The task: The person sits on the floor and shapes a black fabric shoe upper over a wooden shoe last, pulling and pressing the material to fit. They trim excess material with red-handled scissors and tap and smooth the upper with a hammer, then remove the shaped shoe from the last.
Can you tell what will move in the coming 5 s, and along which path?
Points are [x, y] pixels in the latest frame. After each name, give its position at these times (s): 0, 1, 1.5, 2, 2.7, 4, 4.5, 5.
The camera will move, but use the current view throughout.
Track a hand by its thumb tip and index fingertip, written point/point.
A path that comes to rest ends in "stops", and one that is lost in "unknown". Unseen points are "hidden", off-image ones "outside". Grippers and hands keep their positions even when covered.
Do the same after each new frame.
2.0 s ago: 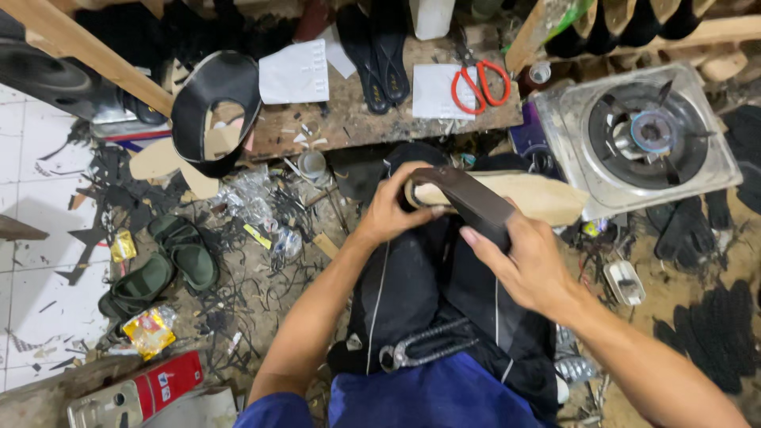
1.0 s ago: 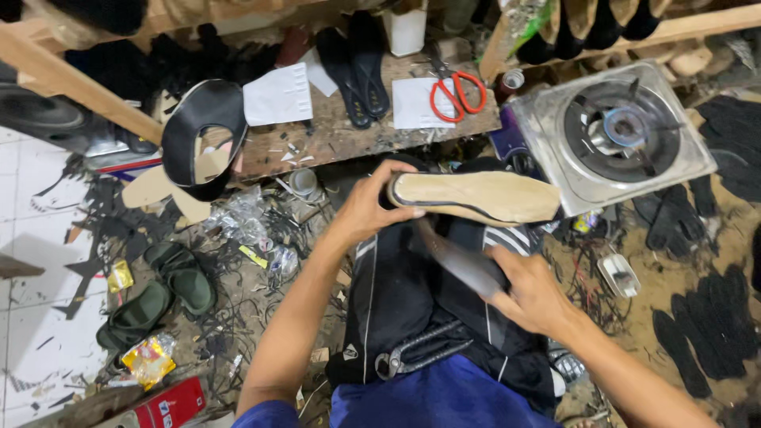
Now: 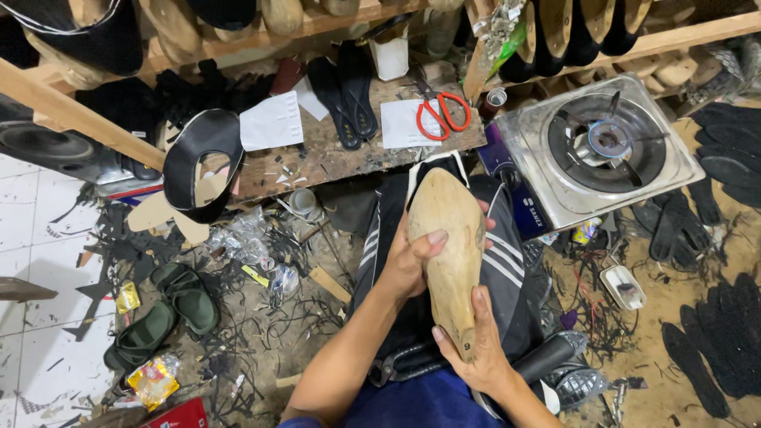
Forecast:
wooden shoe last: [449, 256] [429, 250] [384, 277] [384, 284] [389, 273] [434, 297] [434, 306] [425, 303]
red-handled scissors: [435, 102] [435, 102] [443, 103] [454, 96] [558, 265] [491, 271] [495, 271] [503, 268]
left hand: [440, 235]/[466, 189] [409, 207]/[398, 189] [344, 223]/[350, 216] [351, 231]/[356, 224] [359, 212]/[368, 206] [441, 246]/[448, 226] [456, 262]/[462, 242] [454, 267]/[457, 253]
right hand: [441, 331]/[481, 289] [437, 327]/[454, 272] [454, 123]/[452, 105] [448, 113]/[459, 86] [557, 283]/[550, 286] [481, 284]/[498, 265] [484, 289]/[501, 263] [494, 286]/[510, 266]

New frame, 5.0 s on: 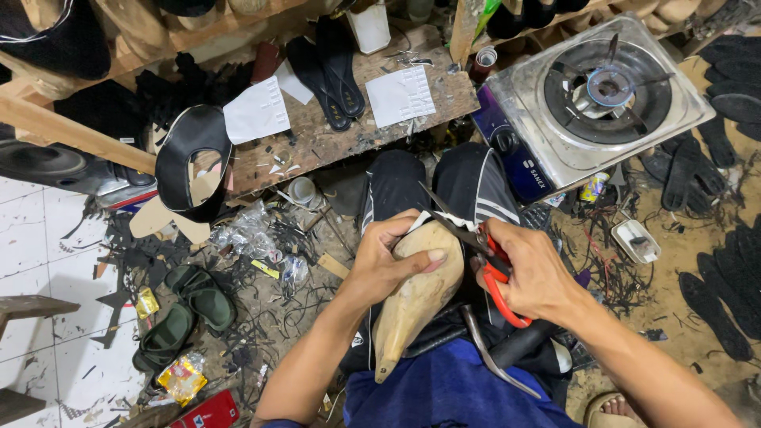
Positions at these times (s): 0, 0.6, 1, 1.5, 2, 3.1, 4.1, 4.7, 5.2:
wooden shoe last: [416, 294] [382, 293] [386, 295] [398, 284] [421, 241] [336, 171] [313, 193] [295, 180] [294, 182]
red-handled scissors: [487, 253] [505, 262] [498, 254] [509, 237] [541, 260] [483, 239] [457, 246] [466, 250] [467, 248]
left hand: [441, 257]/[444, 242] [436, 272]/[442, 246] [438, 274]/[444, 248] [427, 247]/[425, 224] [350, 211]/[347, 197] [386, 197]/[380, 176] [405, 218]/[382, 193] [392, 232]/[367, 199] [394, 234]/[367, 203]
right hand: [483, 270]/[497, 249] [499, 280]/[512, 259] [497, 278]/[494, 233] [499, 254]/[520, 249] [505, 291]/[505, 265] [461, 255]/[469, 263] [425, 263]/[448, 230] [451, 251]/[472, 254] [457, 254]/[469, 253]

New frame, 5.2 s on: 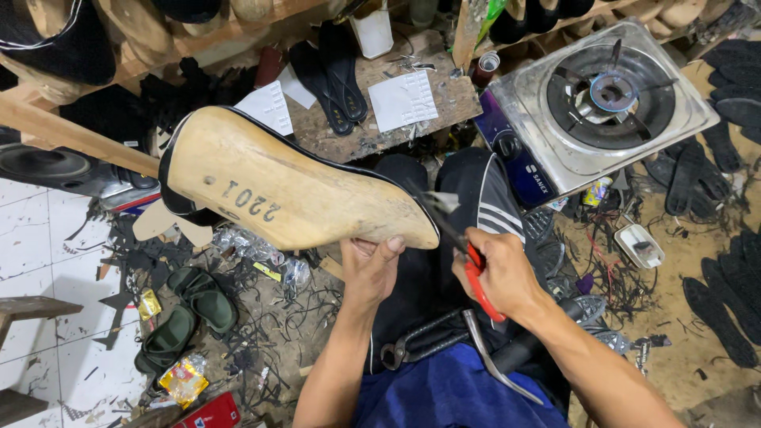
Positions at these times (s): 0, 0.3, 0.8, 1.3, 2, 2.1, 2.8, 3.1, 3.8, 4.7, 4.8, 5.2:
wooden shoe last: [297, 188] [304, 183] [292, 170] [279, 171] [391, 208] [406, 212] [425, 201] [425, 201] [439, 200] [424, 198] stops
red-handled scissors: [468, 254] [464, 249] [476, 163] [443, 88] stops
black fabric shoe upper: [178, 190] [178, 190] [178, 190] [178, 190] [178, 190] [178, 190] [178, 190] [178, 190] [178, 190] [132, 177] [136, 183] [431, 238]
left hand: [396, 240]/[369, 209] [399, 238]/[373, 208] [370, 205]/[353, 182] [351, 195]/[336, 181] [440, 222]/[433, 207] [452, 225]/[451, 213] [448, 267]/[439, 237] [454, 256]/[455, 244] [384, 201]/[373, 190] [137, 207]/[150, 210] [126, 218]/[149, 211] [335, 232]/[353, 223]
right hand: [459, 261]/[471, 259] [447, 255]/[470, 249] [465, 168]/[490, 168] [434, 99]/[443, 72] [469, 224]/[467, 226] [475, 227]/[480, 228] [487, 192]/[493, 199] [493, 192]/[497, 197] [512, 180]/[516, 183] [513, 210]/[519, 191] [508, 206]/[508, 193] [501, 222]/[494, 199]

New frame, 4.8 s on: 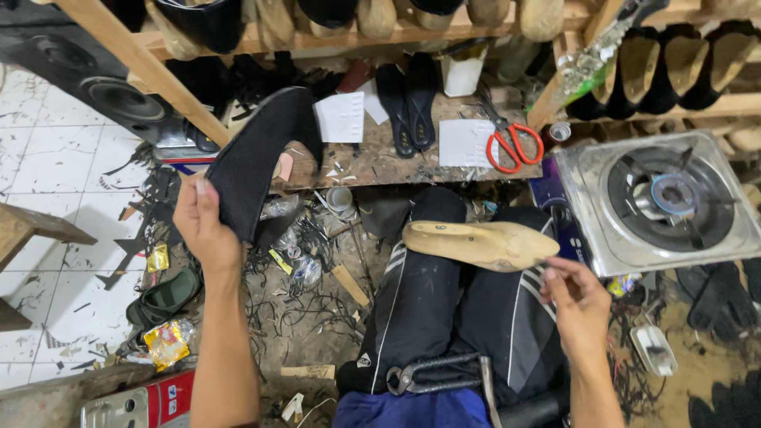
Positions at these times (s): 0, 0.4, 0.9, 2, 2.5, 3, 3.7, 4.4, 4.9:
wooden shoe last: [480, 244] [480, 244] [480, 244] [480, 244] [480, 244] [480, 244] [480, 244] [480, 244] [494, 253]
black fabric shoe upper: [262, 157] [476, 282] [510, 290] [544, 275] [498, 260] [491, 260] [495, 241] [489, 261] [491, 261]
left hand: [202, 177]/[221, 176] [381, 246]/[398, 242] [433, 278]/[433, 246] [502, 282]/[507, 247] [393, 255]/[404, 236] [393, 258]/[397, 238] [365, 238]/[374, 214] [397, 259]/[400, 238] [404, 266]/[406, 240]
right hand: [547, 270]/[550, 257] [544, 285]/[541, 260] [600, 297]/[593, 285] [629, 285]/[616, 277] [566, 261]/[572, 266] [565, 262]/[572, 269] [590, 249]/[598, 254] [566, 265]/[574, 271] [574, 262]/[576, 266]

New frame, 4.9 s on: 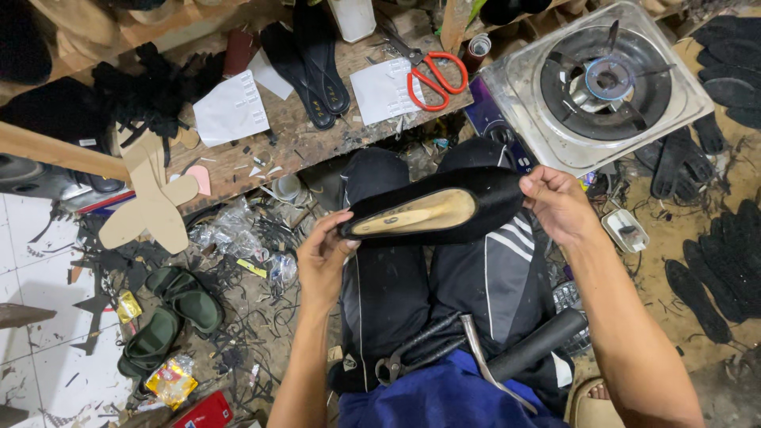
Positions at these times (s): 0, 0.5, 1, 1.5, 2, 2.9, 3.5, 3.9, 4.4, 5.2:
wooden shoe last: [422, 213] [425, 236] [429, 240] [448, 245] [432, 240] [410, 219] [372, 225] [313, 186] [325, 211] hidden
black fabric shoe upper: [442, 206] [454, 209] [459, 213] [465, 216] [466, 215] [445, 211] [377, 176] [342, 164] [368, 160] [433, 198]
metal lasting pincers: [416, 353] [416, 353] [416, 353] [416, 353] [416, 353] [416, 353] [416, 353] [403, 348] [400, 321] [515, 225]
left hand: [356, 242]/[349, 215] [376, 249]/[368, 214] [408, 256]/[396, 219] [439, 271]/[421, 230] [421, 261]/[405, 222] [509, 243]/[521, 200] [380, 168]/[360, 128] [326, 137]/[307, 106] [372, 148]/[347, 109] [449, 205]/[450, 168]
right hand: [524, 179]/[527, 182] [551, 182]/[554, 186] [546, 183]/[549, 186] [545, 182]/[550, 187] [543, 183]/[546, 187] [542, 188]/[547, 194] [478, 224]/[477, 225] [423, 343]/[423, 324] [415, 340]/[413, 325] [500, 254]/[484, 231]

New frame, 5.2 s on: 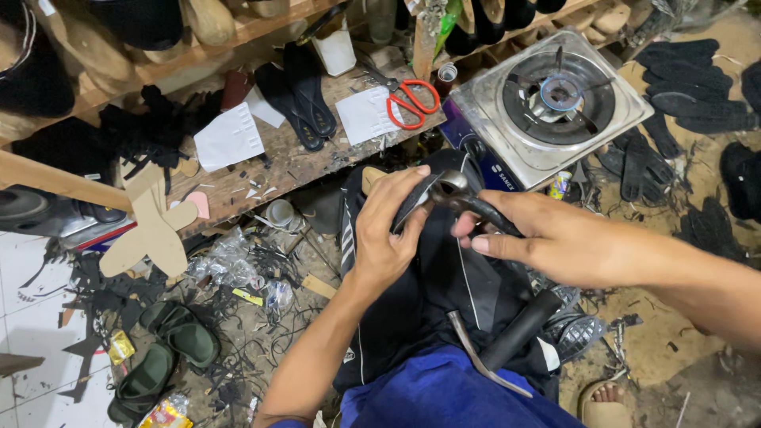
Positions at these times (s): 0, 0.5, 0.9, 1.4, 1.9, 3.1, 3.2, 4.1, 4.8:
wooden shoe last: [398, 196] [399, 196] [389, 195] [374, 206] [399, 220] [414, 249] [414, 252] [449, 222] [387, 191]
black fabric shoe upper: [410, 200] [402, 181] [390, 181] [377, 197] [402, 208] [412, 243] [412, 247] [422, 225] [391, 208]
metal lasting pincers: [473, 202] [426, 192] [409, 193] [390, 208] [469, 210] [430, 189] [421, 192] [430, 354] [430, 354]
left hand: [425, 206]/[422, 171] [401, 193]/[400, 150] [388, 189]/[383, 146] [367, 181]/[380, 156] [387, 177]/[365, 120] [413, 217]/[406, 184] [414, 213]/[408, 181] [354, 186]/[328, 147] [356, 172]/[370, 162]
right hand: [471, 241]/[458, 226] [425, 221]/[438, 211] [410, 224]/[426, 214] [391, 230]/[405, 220] [459, 235]/[463, 233] [437, 215]/[446, 211] [438, 211]/[451, 210] [492, 266]/[449, 243] [416, 268]/[408, 212]

